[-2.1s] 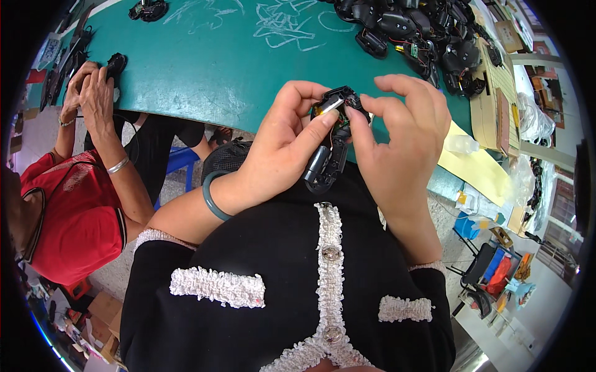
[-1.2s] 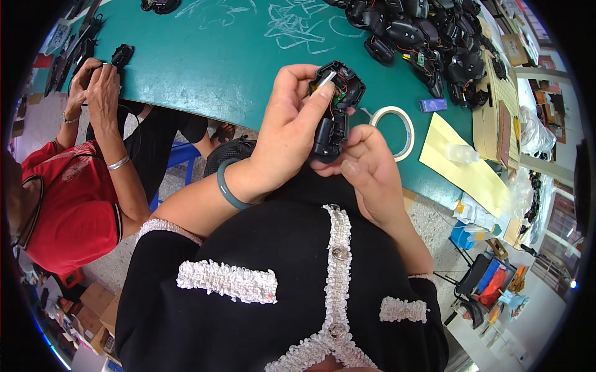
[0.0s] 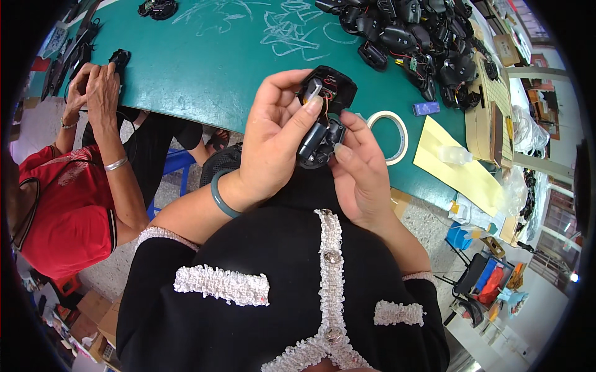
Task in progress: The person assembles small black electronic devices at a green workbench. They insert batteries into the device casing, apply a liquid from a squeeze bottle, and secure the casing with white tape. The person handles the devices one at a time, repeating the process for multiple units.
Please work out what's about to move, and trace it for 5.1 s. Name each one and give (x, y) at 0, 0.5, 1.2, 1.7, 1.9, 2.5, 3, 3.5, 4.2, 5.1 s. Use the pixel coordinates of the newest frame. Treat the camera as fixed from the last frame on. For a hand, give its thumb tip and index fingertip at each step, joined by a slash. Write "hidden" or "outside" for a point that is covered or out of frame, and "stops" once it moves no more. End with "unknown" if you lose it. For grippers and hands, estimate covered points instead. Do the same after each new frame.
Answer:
black plastic device casing: (326, 113) (331, 116) (331, 133) (349, 147) (354, 147) (352, 147) (350, 140) (352, 146) stops
left hand: (318, 102)/(314, 74) (324, 109)/(308, 71) (325, 167)/(340, 92) (333, 197)/(350, 116) (334, 196)/(352, 116) (336, 201)/(356, 114) (338, 142)/(358, 112) (340, 141)/(360, 115) (342, 186)/(360, 118) (345, 198)/(358, 122)
right hand: (334, 149)/(336, 116) (326, 158)/(324, 117) (332, 187)/(357, 118) (341, 184)/(373, 119) (348, 186)/(373, 114) (346, 186)/(371, 122) (343, 174)/(373, 125) (338, 177)/(374, 129) (351, 192)/(382, 133) (343, 182)/(372, 134)

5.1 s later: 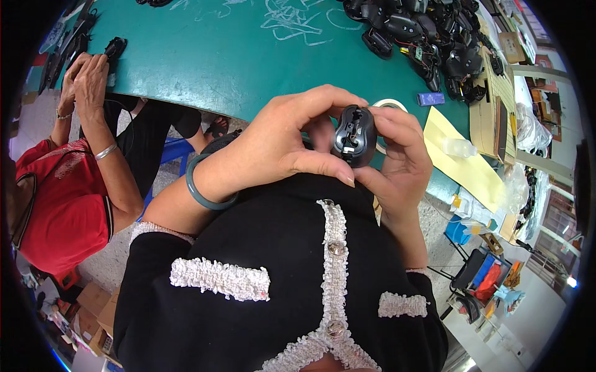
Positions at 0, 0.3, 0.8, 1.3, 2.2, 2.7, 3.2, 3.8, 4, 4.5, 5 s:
black plastic device casing: (354, 136) (351, 137) (344, 134) (348, 151) (361, 149) (357, 130) (289, 93) (317, 99) (314, 99) (318, 108) (324, 126)
roll of white tape: (388, 121) (388, 121) (388, 121) (388, 121) (388, 121) (388, 121) (383, 124) (360, 131) (358, 131) (361, 138) (369, 142)
left hand: (345, 188)/(360, 107) (341, 189)/(355, 111) (353, 167)/(345, 116) (340, 168)/(351, 129) (348, 168)/(363, 131) (353, 154)/(363, 103) (288, 92)/(298, 82) (327, 120)/(324, 81) (328, 116)/(324, 85) (328, 110)/(329, 107) (323, 125)/(334, 121)
right hand: (343, 171)/(374, 120) (338, 172)/(366, 123) (322, 160)/(346, 110) (326, 170)/(356, 128) (358, 159)/(374, 130) (370, 146)/(380, 121) (362, 142)/(381, 126) (369, 152)/(371, 147) (366, 151)/(368, 147) (352, 142)/(356, 125) (350, 138)/(348, 131)

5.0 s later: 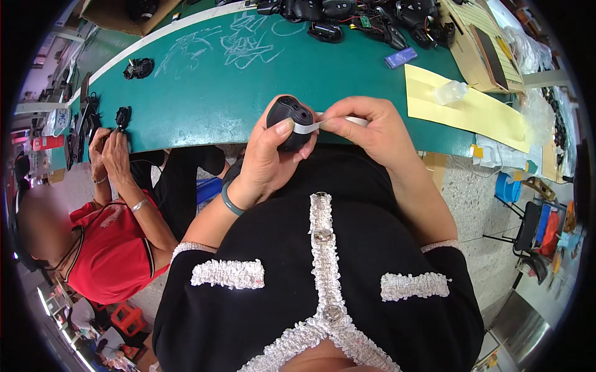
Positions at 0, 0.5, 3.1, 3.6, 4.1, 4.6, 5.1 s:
black plastic device casing: (291, 122) (295, 136) (276, 111) (282, 117) (281, 119) (276, 113) (273, 118)
roll of white tape: (346, 121) (351, 130) (335, 99) (339, 117) (335, 124) (326, 124) (334, 122)
left hand: (284, 122)/(303, 115) (292, 140)/(308, 123) (249, 99)/(285, 96) (259, 99)/(291, 103) (273, 104)/(282, 107) (258, 96)/(276, 101) (268, 109)/(279, 106)
right hand: (325, 124)/(323, 119) (324, 142)/(323, 128) (313, 99)/(319, 99) (312, 117)/(322, 116) (313, 124)/(323, 123) (303, 122)/(312, 119) (313, 124)/(318, 124)

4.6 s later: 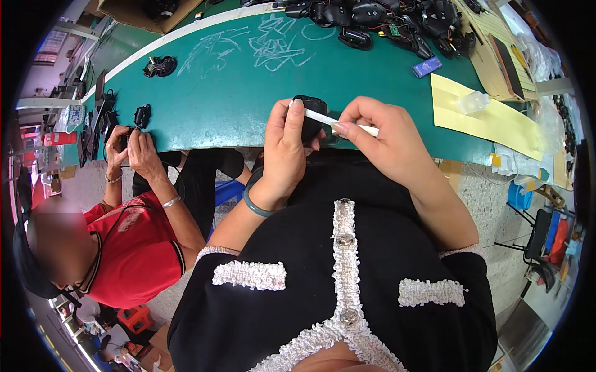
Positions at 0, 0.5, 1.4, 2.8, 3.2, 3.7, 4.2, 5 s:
roll of white tape: (361, 131) (370, 130) (372, 136) (363, 146) (368, 137) (368, 125) (360, 121) (362, 123)
left hand: (293, 101)/(309, 105) (309, 114)/(316, 111) (293, 110)/(303, 97) (321, 141)/(323, 92) (322, 136)/(317, 91) (323, 122)/(313, 79) (326, 148)/(316, 90) (342, 137)/(324, 80)
right hand: (340, 128)/(348, 126) (351, 131)/(355, 131) (349, 139)/(347, 123) (351, 135)/(346, 130) (352, 137)/(353, 132) (356, 125)/(354, 116) (340, 122)/(342, 115) (345, 121)/(348, 116)

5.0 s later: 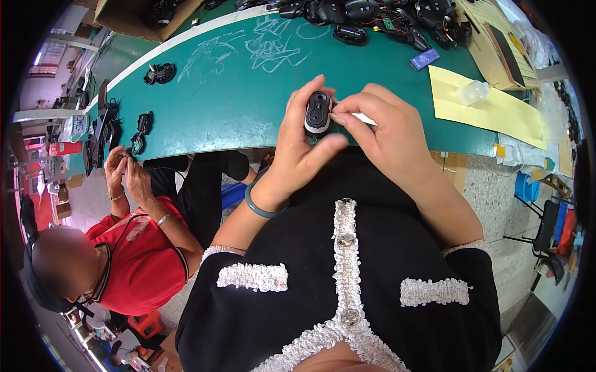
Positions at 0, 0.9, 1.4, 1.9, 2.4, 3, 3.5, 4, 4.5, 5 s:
black plastic device casing: (318, 114) (363, 163) (339, 123) (350, 146) (358, 169) (365, 155) (363, 149) (376, 144) (391, 173) (390, 166)
roll of white tape: (361, 118) (392, 77) (402, 101) stops
left hand: (342, 134)/(319, 78) (363, 158)/(373, 135) (351, 131)/(348, 103) (363, 165)/(362, 128) (370, 189)/(372, 155) (381, 174)/(369, 120) (382, 174)/(374, 106) (382, 171)/(382, 107) (375, 207)/(385, 170) (370, 181)/(388, 137)
right hand: (343, 117)/(346, 112) (380, 70)/(381, 62) (384, 115)/(387, 87) (362, 163)/(363, 137) (372, 192)/(370, 169) (372, 174)/(378, 133) (378, 153)/(378, 135) (377, 164)/(386, 126) (380, 196)/(390, 152) (373, 178)/(395, 151)

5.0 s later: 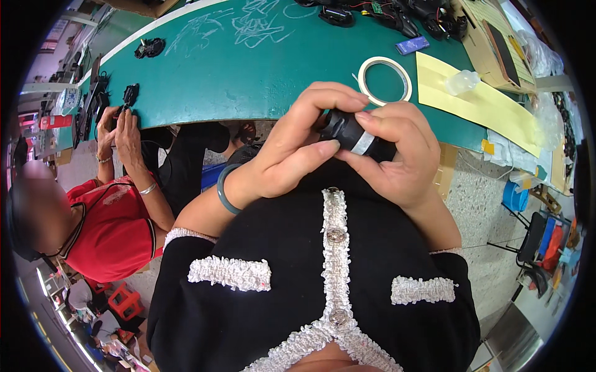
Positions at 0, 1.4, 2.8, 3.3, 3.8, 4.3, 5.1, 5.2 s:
black plastic device casing: (356, 136) (355, 140) (329, 163) (329, 162) (332, 163) (333, 159) stops
left hand: (331, 149)/(355, 106) (335, 145)/(352, 113) (336, 188)/(344, 137) (333, 178)/(343, 136) (333, 178)/(345, 137) (333, 175)/(344, 136) stops
right hand: (339, 151)/(360, 119) (343, 159)/(358, 125) (349, 174)/(342, 150) (343, 166)/(341, 150) (347, 165)/(347, 151) (347, 164)/(345, 149) (343, 160)/(343, 143) (343, 158)/(343, 142)

